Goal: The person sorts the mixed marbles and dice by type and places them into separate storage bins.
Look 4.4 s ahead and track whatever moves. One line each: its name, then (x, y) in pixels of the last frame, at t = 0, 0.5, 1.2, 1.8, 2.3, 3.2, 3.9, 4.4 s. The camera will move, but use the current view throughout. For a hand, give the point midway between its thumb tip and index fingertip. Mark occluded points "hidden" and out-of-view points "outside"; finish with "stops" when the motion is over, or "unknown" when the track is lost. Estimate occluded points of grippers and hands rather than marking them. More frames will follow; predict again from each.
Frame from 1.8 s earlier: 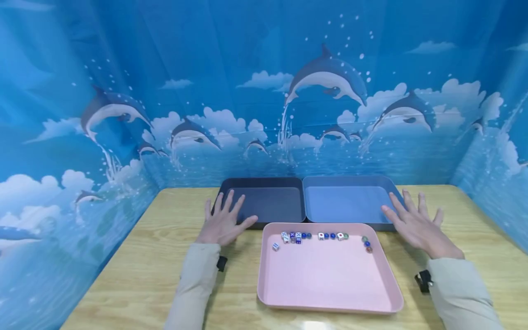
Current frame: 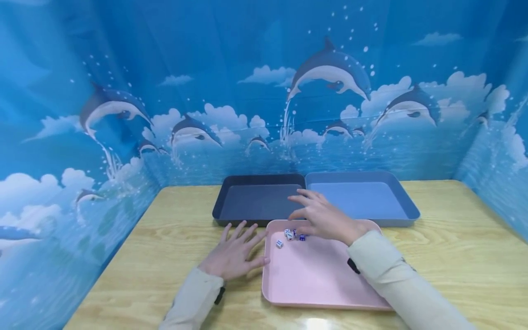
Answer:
white die with blue pips: (279, 244) (279, 244) (279, 243) (281, 225) (280, 208) (285, 196) (284, 208) (284, 208)
right hand: (291, 227) (276, 238) (278, 247) (278, 230) (279, 211) (283, 197) (285, 196) (288, 201)

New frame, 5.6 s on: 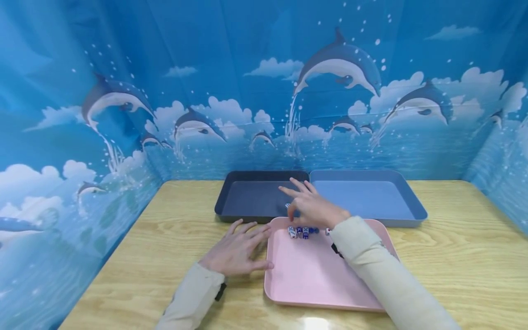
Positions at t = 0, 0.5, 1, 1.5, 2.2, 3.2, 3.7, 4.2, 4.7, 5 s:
white die with red and blue pips: (293, 235) (293, 235) (293, 236) (292, 235) (293, 235) (290, 209) (288, 199) (294, 193) (299, 202) (299, 202)
right hand: (288, 227) (292, 235) (292, 239) (291, 241) (292, 240) (287, 212) (285, 202) (292, 196) stops

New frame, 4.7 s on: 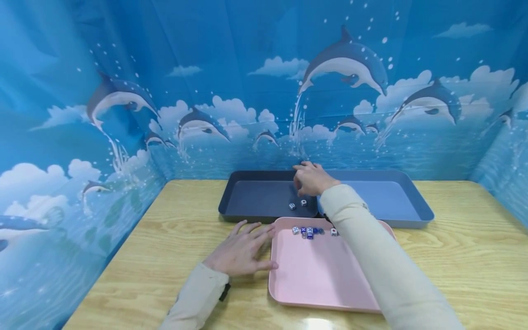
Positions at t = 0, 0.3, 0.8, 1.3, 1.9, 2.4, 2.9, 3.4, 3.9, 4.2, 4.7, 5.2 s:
white die with blue pips: (295, 230) (295, 230) (295, 230) (295, 230) (295, 230) (295, 230) (295, 231) (293, 233) (292, 226) (290, 220) (290, 215) (289, 204)
right hand: (297, 195) (296, 194) (296, 197) (299, 202) (295, 213) (291, 223) (295, 233) (292, 236) (291, 231) (287, 224) (286, 220) (287, 209)

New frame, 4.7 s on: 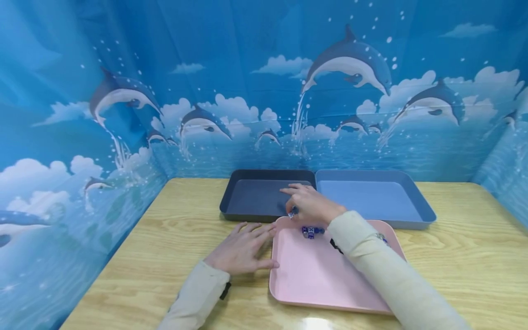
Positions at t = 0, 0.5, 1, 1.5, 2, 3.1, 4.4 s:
white die with blue pips: (291, 214) (291, 203) (293, 197) (293, 196) (292, 187) (284, 200) (284, 200)
right hand: (288, 219) (289, 208) (291, 200) (291, 198) (289, 190) (293, 191) (295, 198)

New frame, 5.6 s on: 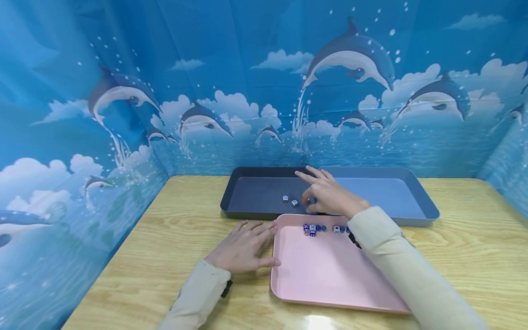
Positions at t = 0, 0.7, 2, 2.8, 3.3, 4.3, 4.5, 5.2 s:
blue die with white pips: (313, 233) (313, 233) (313, 235) (310, 227) (306, 217) (300, 195) (301, 191) (299, 187)
right hand: (305, 211) (307, 223) (312, 237) (308, 231) (303, 222) (299, 199) (300, 195) (298, 189)

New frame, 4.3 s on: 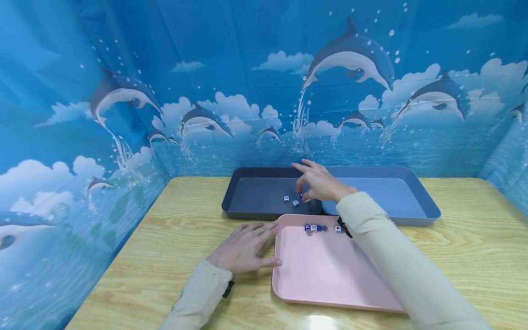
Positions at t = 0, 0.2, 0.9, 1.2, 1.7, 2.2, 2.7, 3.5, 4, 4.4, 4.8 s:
right hand: (300, 199) (301, 195) (299, 189) (297, 189) (299, 190) (300, 191) (301, 194) (302, 202) (301, 209) (302, 214) (301, 220)

